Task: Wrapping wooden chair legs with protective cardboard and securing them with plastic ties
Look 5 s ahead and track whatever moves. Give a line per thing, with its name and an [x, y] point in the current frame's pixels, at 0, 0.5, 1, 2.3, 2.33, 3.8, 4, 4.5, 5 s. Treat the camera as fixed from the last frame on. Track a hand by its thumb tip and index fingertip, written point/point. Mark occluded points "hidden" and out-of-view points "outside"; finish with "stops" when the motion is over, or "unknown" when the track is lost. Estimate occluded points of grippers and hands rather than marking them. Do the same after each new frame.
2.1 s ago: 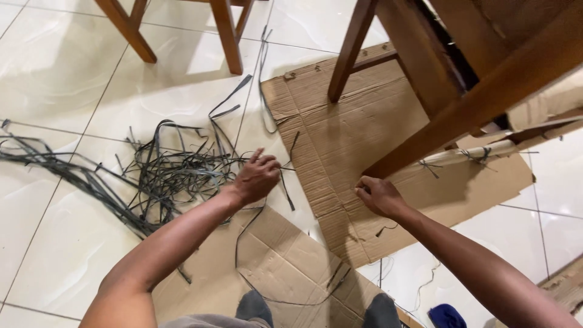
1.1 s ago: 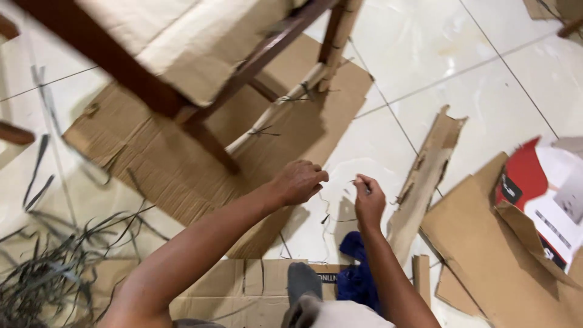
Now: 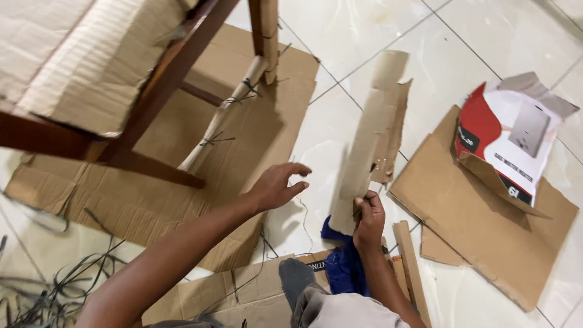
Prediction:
curved cardboard strip: [366, 146] [252, 155] [170, 176] [155, 150] [154, 147] [134, 172] [136, 171] [134, 174] [127, 174]
short black plastic tie: [363, 204] [275, 207] [205, 173] hidden hidden [95, 143] [116, 141] [123, 147] [125, 163]
left hand: [304, 185]/[307, 174] [249, 184]/[247, 173] [181, 189]/[173, 169] [187, 167]/[144, 135] [189, 160]/[144, 133] [143, 166]/[128, 120] [110, 146]/[113, 130] [118, 148]/[116, 140] [111, 179]/[127, 173]
right hand: [358, 199]/[358, 198] [271, 199]/[268, 197] [192, 187]/[194, 170] [182, 171]/[192, 165] [184, 170]/[193, 164] [136, 174]/[141, 165] [149, 172]/[147, 150] [149, 163]/[146, 151] [128, 168]/[152, 157]

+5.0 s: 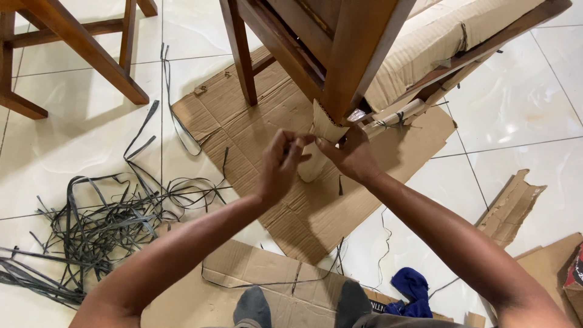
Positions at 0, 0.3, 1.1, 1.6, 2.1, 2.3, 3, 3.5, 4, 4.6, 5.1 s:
short black plastic tie: [312, 132] [317, 139] [321, 142] stops
left hand: [300, 138]/[306, 139] [325, 167]/[323, 165] [328, 167]/[327, 167] [330, 170]/[329, 167] [323, 166]/[321, 160] [320, 163]/[322, 152] [323, 161]/[324, 155] [303, 126]/[319, 143] [320, 143]/[321, 143] [324, 147]/[322, 144] [317, 154]/[318, 149]
right hand: [313, 136]/[328, 137] [319, 137]/[339, 145] [335, 159]/[332, 157] [327, 156]/[323, 158] [328, 154]/[325, 158] [330, 154]/[330, 156] [334, 157]/[328, 152] [330, 154]/[330, 151] [330, 148]/[331, 152] [333, 152]/[330, 149] [332, 154]/[334, 157]

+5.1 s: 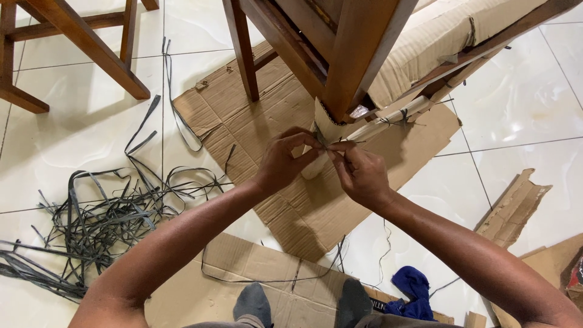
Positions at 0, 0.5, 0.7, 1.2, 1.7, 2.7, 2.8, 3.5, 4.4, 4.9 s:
short black plastic tie: [323, 142] [328, 140] [328, 140] [329, 140] [330, 140] [332, 139] [333, 140] [330, 139] [334, 141] [334, 148]
left hand: [319, 152]/[320, 148] [310, 137]/[311, 136] [313, 140]/[313, 137] [318, 136]/[317, 135] [319, 133]/[318, 133] [312, 136]/[313, 138] [310, 135]/[312, 137] [310, 125]/[314, 127] [329, 143]/[326, 137] [329, 139]/[330, 140]
right hand: [335, 153]/[336, 156] [348, 138]/[350, 142] [345, 139]/[350, 137] [336, 151]/[344, 139] [331, 152]/[342, 142] [331, 149]/[343, 136] [335, 149]/[348, 137] [348, 147]/[343, 148] [347, 145]/[341, 143] [351, 154]/[339, 153]

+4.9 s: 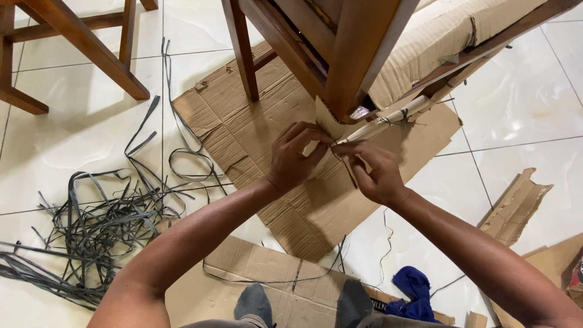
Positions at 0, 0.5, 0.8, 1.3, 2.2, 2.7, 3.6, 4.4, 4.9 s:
left hand: [327, 138]/[328, 139] [327, 137]/[330, 141] [327, 138]/[330, 141] [327, 139]/[329, 142] [323, 146]/[324, 145] [323, 149]/[325, 148] [312, 137]/[316, 136] [316, 135]/[317, 135] [327, 141]/[314, 122]
right hand: [349, 153]/[337, 152] [336, 159]/[335, 164] [340, 156]/[338, 158] [347, 143]/[340, 143] [335, 152]/[334, 150] [335, 153]/[333, 153] [351, 155]/[350, 155] [339, 177]/[332, 173] [343, 175]/[338, 173]

